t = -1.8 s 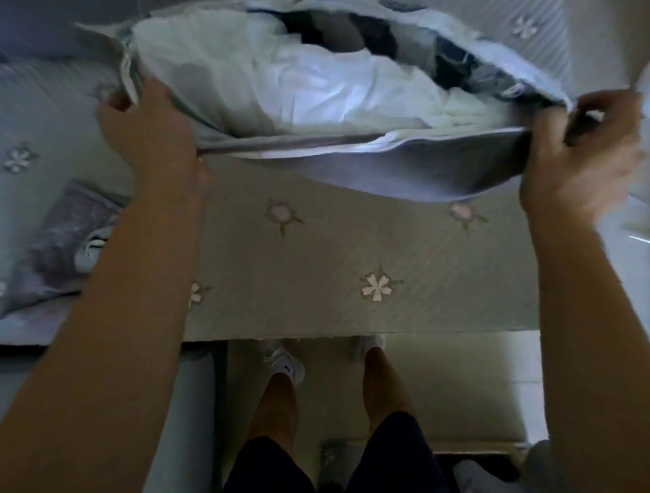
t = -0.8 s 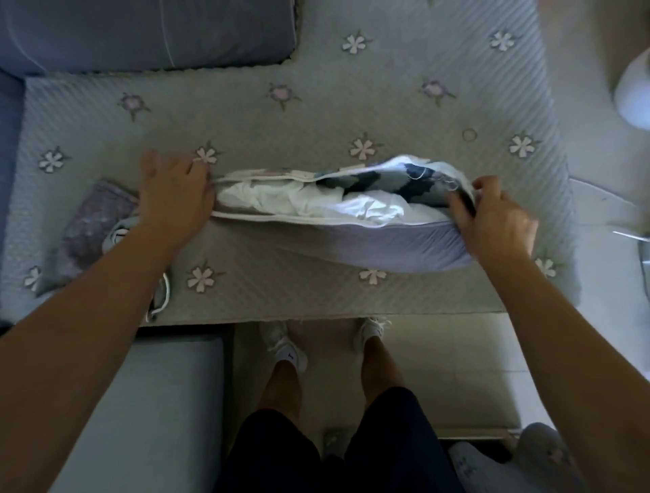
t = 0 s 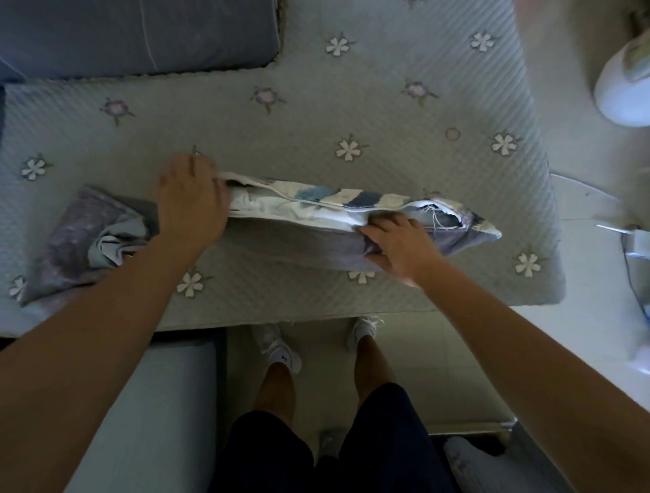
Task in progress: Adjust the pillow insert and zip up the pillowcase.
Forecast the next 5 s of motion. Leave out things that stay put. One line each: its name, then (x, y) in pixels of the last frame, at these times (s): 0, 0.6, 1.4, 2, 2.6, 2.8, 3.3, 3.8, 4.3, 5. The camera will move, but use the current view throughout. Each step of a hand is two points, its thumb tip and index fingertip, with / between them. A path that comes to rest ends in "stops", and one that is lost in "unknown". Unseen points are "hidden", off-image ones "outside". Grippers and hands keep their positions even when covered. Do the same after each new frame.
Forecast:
pillow in blue zigzag pillowcase: (325, 224) (337, 200) (331, 223) (336, 186) (327, 181) (319, 192) (320, 182) (317, 49) (324, 191) (326, 197)
left hand: (219, 184)/(205, 166) (255, 184)/(243, 180) (238, 236)/(228, 204) (199, 179)/(199, 175) (262, 256)/(234, 214) (232, 239)/(223, 214) (231, 215)/(228, 192) (161, 81)/(150, 75) (233, 251)/(242, 236) (269, 274)/(268, 242)
right hand: (366, 257)/(361, 224) (433, 210)/(441, 209) (428, 243)/(436, 226) (494, 183)/(482, 175) (420, 163)/(401, 129) (419, 162)/(416, 146) (427, 158)/(427, 139) (511, 18)/(513, 1) (420, 235)/(418, 221) (348, 273)/(339, 239)

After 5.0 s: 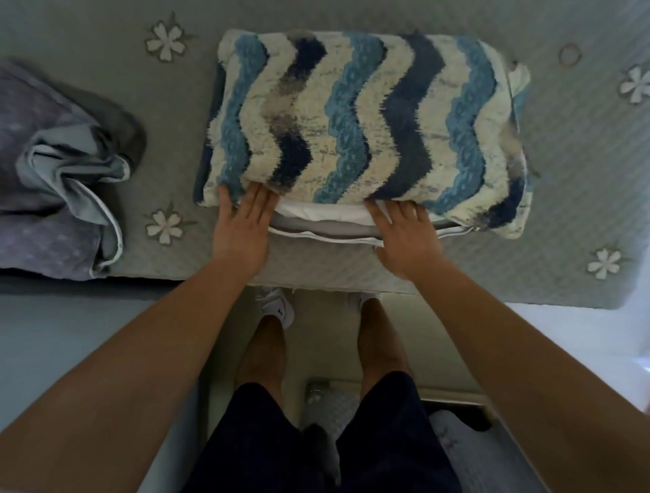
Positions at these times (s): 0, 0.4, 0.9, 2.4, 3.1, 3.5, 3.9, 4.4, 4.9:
pillow in blue zigzag pillowcase: (366, 132) (366, 132) (370, 127) (424, 208) (325, 179) (324, 145) (338, 96) (361, 103) (365, 81)
left hand: (271, 233)/(273, 188) (232, 199)/(238, 194) (222, 159)/(200, 124) (207, 192)/(202, 161) (90, 89)/(91, 54) (81, 46)/outside (353, 197)/(353, 148) (342, 133)/(327, 111) (350, 131)/(353, 107)
right hand: (377, 246)/(373, 198) (341, 261)/(341, 239) (367, 160)/(363, 150) (314, 205)/(328, 138) (392, 240)/(419, 223) (399, 222)/(404, 197) (436, 169)/(444, 140) (555, 133)/(554, 132) (514, 221)/(538, 192)

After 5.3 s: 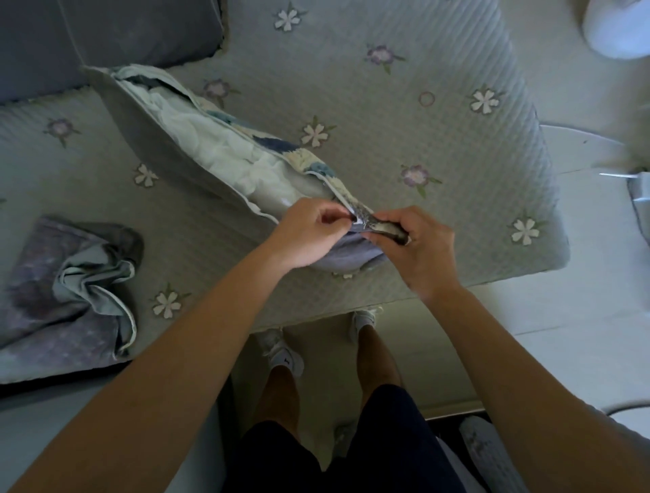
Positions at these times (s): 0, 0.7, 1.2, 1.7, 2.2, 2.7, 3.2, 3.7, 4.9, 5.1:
pillow in blue zigzag pillowcase: (244, 168) (236, 173) (236, 170) (233, 177) (231, 190) (260, 206) (281, 220) (307, 234) (301, 252) (303, 254)
left hand: (349, 220)/(355, 226) (354, 231)/(351, 231) (353, 233)/(350, 234) (317, 220)/(314, 222) (309, 224)/(307, 220) (296, 204)/(290, 210) (277, 206)/(268, 218) (268, 234)/(269, 230) (210, 242)/(192, 246) (268, 247)/(261, 243)
right hand: (371, 234)/(380, 216) (367, 236)/(369, 221) (373, 236)/(371, 220) (383, 234)/(385, 220) (366, 242)/(355, 229) (366, 229)/(370, 208) (345, 229)/(348, 220) (356, 235)/(357, 217) (298, 242)/(301, 234) (298, 244)/(301, 237)

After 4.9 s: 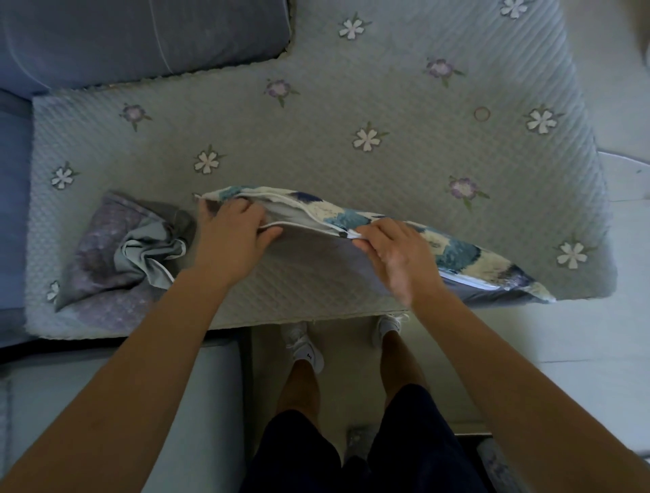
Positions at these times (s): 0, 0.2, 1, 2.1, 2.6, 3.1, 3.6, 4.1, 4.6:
pillow in blue zigzag pillowcase: (361, 247) (364, 249) (372, 241) (367, 254) (364, 257) (372, 254) (340, 174) (304, 163) (303, 160)
left hand: (277, 228)/(260, 230) (334, 238)/(326, 234) (347, 219)/(342, 233) (236, 221)/(230, 215) (227, 227)/(225, 233) (292, 267)/(285, 213) (227, 148)/(232, 120) (263, 227)/(256, 208) (298, 189)/(262, 158)
right hand: (360, 237)/(361, 230) (360, 239)/(362, 232) (363, 223)/(365, 219) (305, 227)/(307, 220) (290, 238)/(286, 228) (340, 236)/(351, 215) (423, 172)/(406, 131) (363, 217)/(357, 202) (314, 176)/(336, 132)

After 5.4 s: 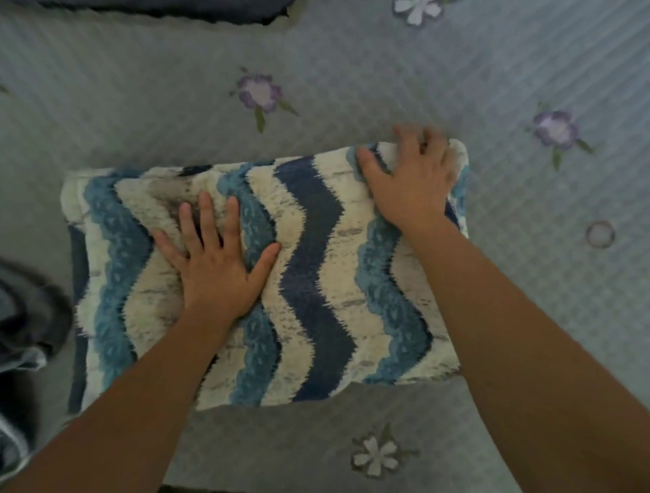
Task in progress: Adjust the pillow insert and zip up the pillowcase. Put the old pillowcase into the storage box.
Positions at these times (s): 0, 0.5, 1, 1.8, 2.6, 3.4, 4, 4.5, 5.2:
pillow in blue zigzag pillowcase: (274, 280) (282, 283) (291, 290) (285, 292) (275, 288) (286, 270) (283, 273) (65, 56) (61, 96)
left hand: (273, 243)/(229, 199) (187, 202)/(174, 189) (113, 193)/(106, 201) (106, 183)/(118, 204) (195, 307)/(135, 258) (256, 406)/(244, 326) (117, 286)/(67, 249) outside outside
right hand: (365, 147)/(393, 137) (358, 164)/(357, 130) (332, 189)/(354, 192) (431, 167)/(468, 187) (403, 313)/(485, 274) (354, 384)/(407, 323) (375, 308)/(466, 246) (183, 189)/(219, 125) outside

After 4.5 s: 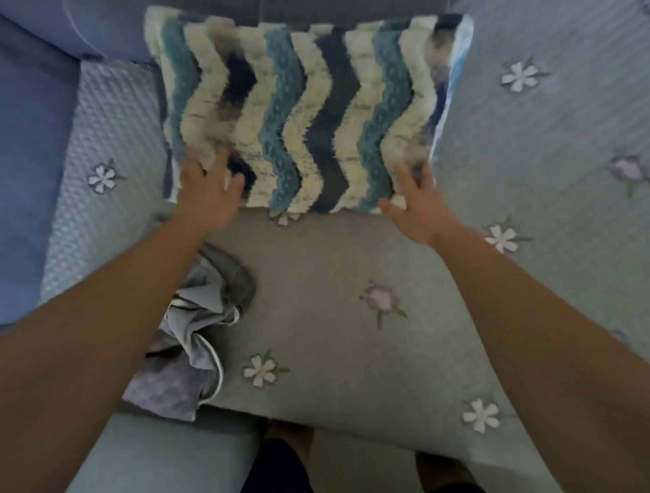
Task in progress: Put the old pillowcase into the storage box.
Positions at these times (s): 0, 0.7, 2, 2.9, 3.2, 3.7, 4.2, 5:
pillow in blue zigzag pillowcase: (305, 117) (294, 140) (294, 140) (294, 140) (294, 140) (294, 140) hidden hidden
purple-gray quilted pillowcase: (193, 330) (193, 330) (330, 325) (599, 400) hidden hidden hidden hidden
left hand: (237, 176)/(215, 150) (123, 274)/(97, 250) (307, 347)/(293, 300) outside unknown
right hand: (379, 201)/(401, 162) (202, 274)/(202, 213) (333, 357)/(337, 293) outside unknown

